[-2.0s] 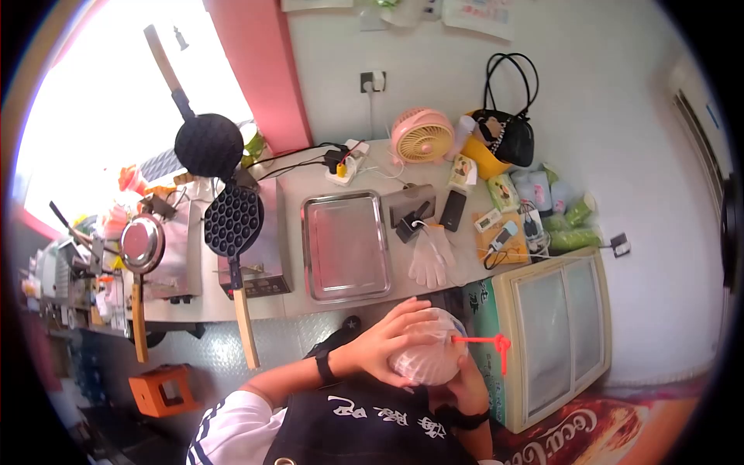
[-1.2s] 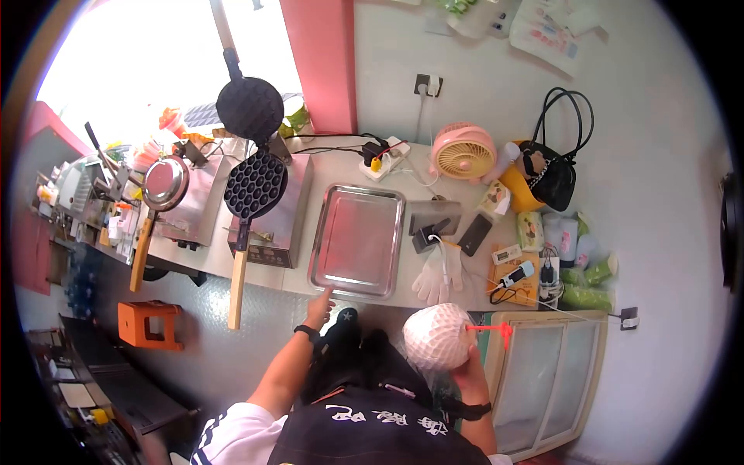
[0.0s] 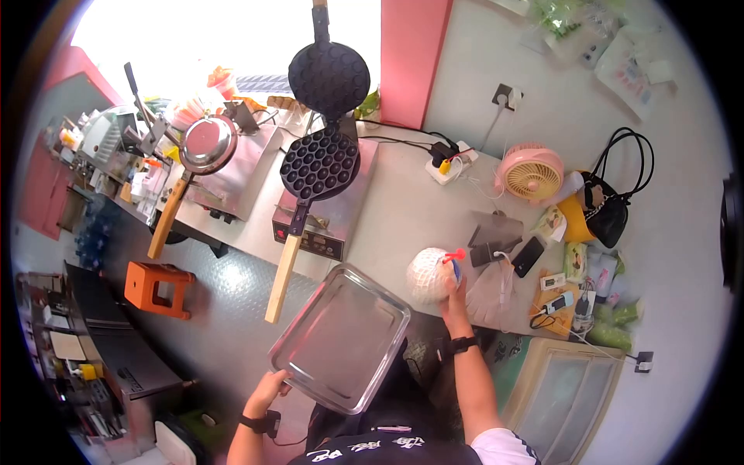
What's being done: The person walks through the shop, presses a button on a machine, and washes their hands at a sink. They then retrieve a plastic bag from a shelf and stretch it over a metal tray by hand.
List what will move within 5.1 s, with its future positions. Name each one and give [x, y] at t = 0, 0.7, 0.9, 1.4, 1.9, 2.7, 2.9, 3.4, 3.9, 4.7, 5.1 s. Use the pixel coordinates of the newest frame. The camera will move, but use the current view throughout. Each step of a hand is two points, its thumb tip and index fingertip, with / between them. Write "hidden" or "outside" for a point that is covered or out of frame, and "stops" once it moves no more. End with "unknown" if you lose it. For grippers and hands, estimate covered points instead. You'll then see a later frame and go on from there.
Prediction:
rectangular metal tray: [341, 337] [214, 383] [197, 399] [170, 400] [117, 350] [83, 253] [79, 241] [81, 242] [79, 237] [79, 245] [70, 230]
left hand: [288, 370]/[287, 382] [213, 405]/[217, 413] [207, 417]/[213, 424] [190, 420]/[193, 424] [134, 378]/[135, 381] [87, 280]/[87, 281] [83, 270]/[82, 271] [85, 267]/[84, 268] [83, 262]/[82, 263] [82, 267]/[81, 268] [73, 250]/[73, 251]
right hand: [449, 277]/[454, 264] [448, 277]/[466, 274] [442, 290]/[454, 289] [345, 327]/[346, 332] [167, 263]/[171, 266] [158, 126]/[159, 128] [149, 128]/[149, 128] [156, 126]/[156, 128] [153, 127]/[154, 125] [84, 214]/[85, 214] [81, 203]/[81, 204]

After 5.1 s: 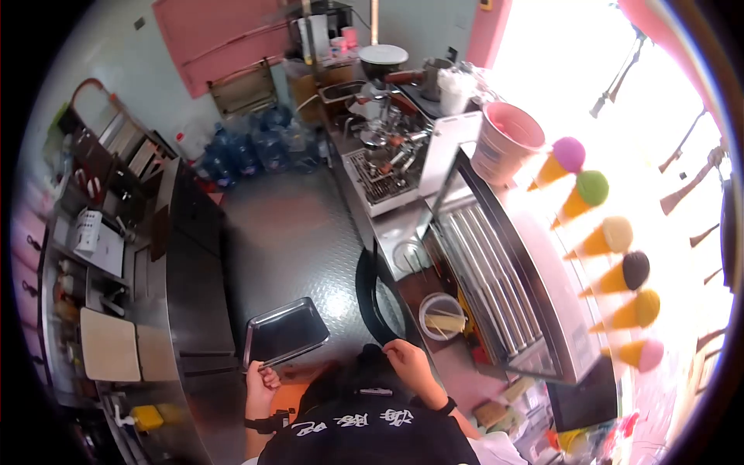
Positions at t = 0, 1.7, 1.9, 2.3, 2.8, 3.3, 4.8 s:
rectangular metal tray: [285, 332] hidden hidden [220, 133] [217, 163] [203, 194] [198, 325]

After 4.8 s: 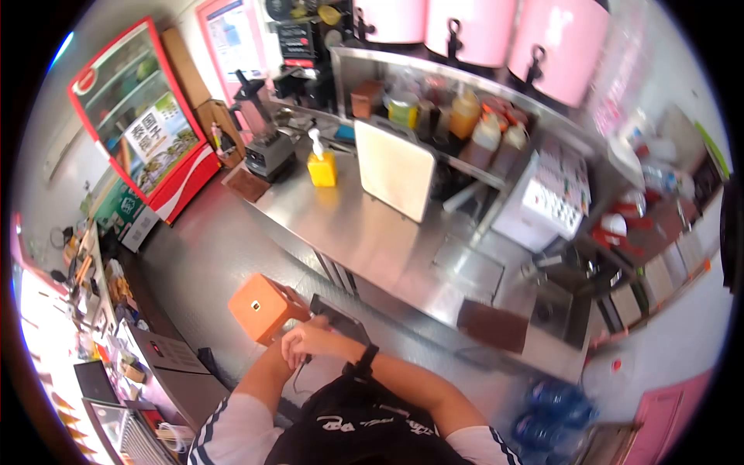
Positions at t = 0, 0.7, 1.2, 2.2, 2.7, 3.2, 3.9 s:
rectangular metal tray: [339, 321] [236, 308] [211, 283] [212, 269] [214, 260] [213, 256] [215, 281]
left hand: [326, 318]/[330, 325] [219, 326]/[224, 333] [196, 306]/[199, 311] [196, 290]/[199, 294] [195, 280]/[199, 285] [195, 275]/[198, 281] [196, 299]/[197, 307]
right hand: [294, 353]/[287, 357] [310, 191]/[305, 184] [392, 88]/[396, 89] [393, 87]/[398, 86] [397, 85]/[404, 86] [307, 63]/[299, 47] [306, 60]/[309, 49]

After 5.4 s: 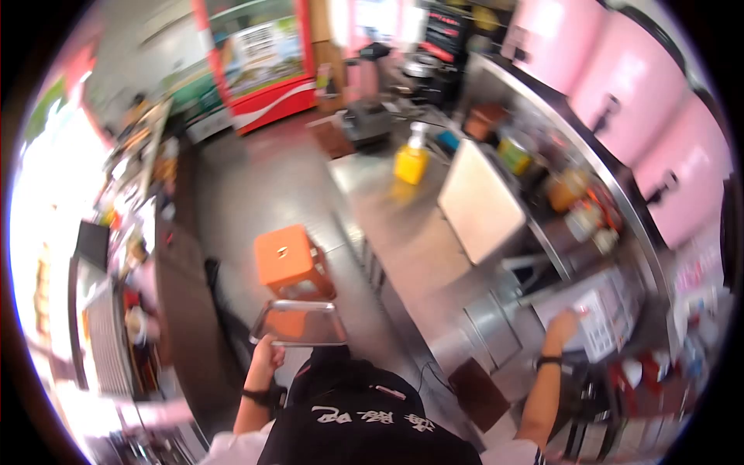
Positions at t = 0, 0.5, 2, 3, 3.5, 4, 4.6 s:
rectangular metal tray: [299, 323] [276, 350] [235, 304] [436, 306] [427, 282] [435, 290] [435, 290]
left hand: [272, 331]/[279, 341] [265, 358]/[277, 370] [218, 314]/[222, 323] [375, 301]/[367, 317] [378, 292]/[375, 301] [384, 352]/[381, 352] outside/[448, 462]
right hand: [563, 315]/[566, 312] [561, 312]/[570, 307] [314, 345]/[319, 336] [453, 434]/[459, 430] [418, 452]/[423, 450] outside outside

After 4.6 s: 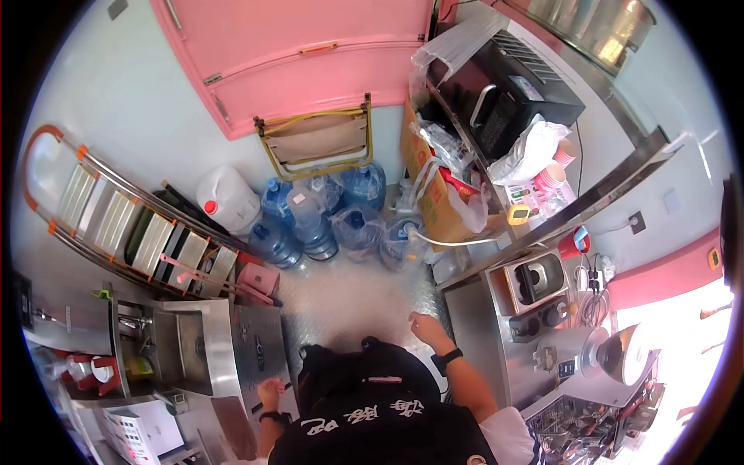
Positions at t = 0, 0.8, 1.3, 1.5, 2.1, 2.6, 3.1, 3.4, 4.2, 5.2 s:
left hand: [272, 374]/[278, 378] [248, 287]/[251, 288] [190, 320]/[189, 317] [156, 336]/[147, 331] [149, 335]/[147, 332] [146, 329]/[148, 326] [147, 330]/[146, 325] [138, 335]/[140, 332] [149, 334]/[152, 334] [260, 231]/[262, 231]
right hand: [412, 322]/[409, 317] [358, 248]/[357, 245] [336, 240]/[334, 239] [322, 233]/[323, 232] [304, 280]/[304, 278] [281, 284]/[282, 280] [301, 286]/[302, 283] [320, 291]/[321, 288] [212, 312]/[202, 302] [288, 223]/[284, 218]

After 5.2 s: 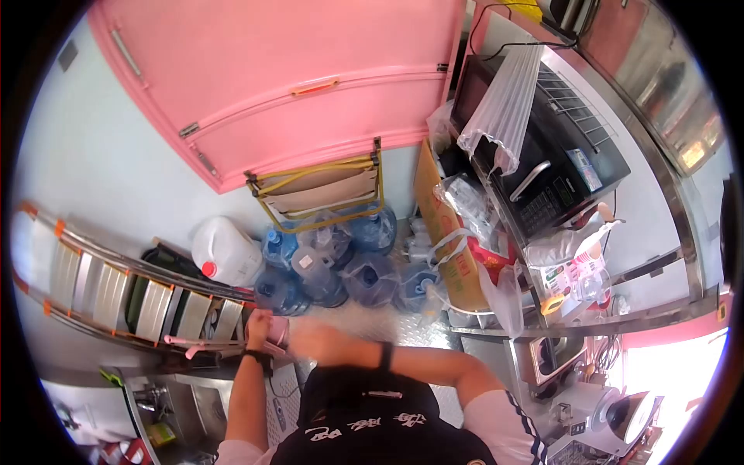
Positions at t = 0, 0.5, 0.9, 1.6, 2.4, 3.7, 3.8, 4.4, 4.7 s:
pack of plastic bags with printed label: [471, 209] [471, 209] [471, 209] [471, 209] [465, 192] [466, 227] [465, 229] [461, 239] [466, 239]
thin translucent plastic bag: [441, 126] [441, 126] [426, 115] [430, 119] [426, 132] [426, 132] [426, 132] hidden hidden
left hand: [267, 311]/[269, 310] [267, 339]/[267, 329] [269, 279]/[271, 275] [310, 277]/[316, 271] [312, 272]/[316, 268] [396, 230]/[400, 238] [416, 217]/[419, 227] [419, 215]/[416, 220] [439, 234]/[436, 227]
right hand: [305, 350]/[300, 345] [420, 154]/[424, 146] [402, 145]/[401, 142] [419, 134]/[433, 124] [463, 218]/[465, 219] [447, 250]/[446, 255] [451, 256]/[449, 261] [471, 274]/[466, 273] [469, 271]/[465, 273]

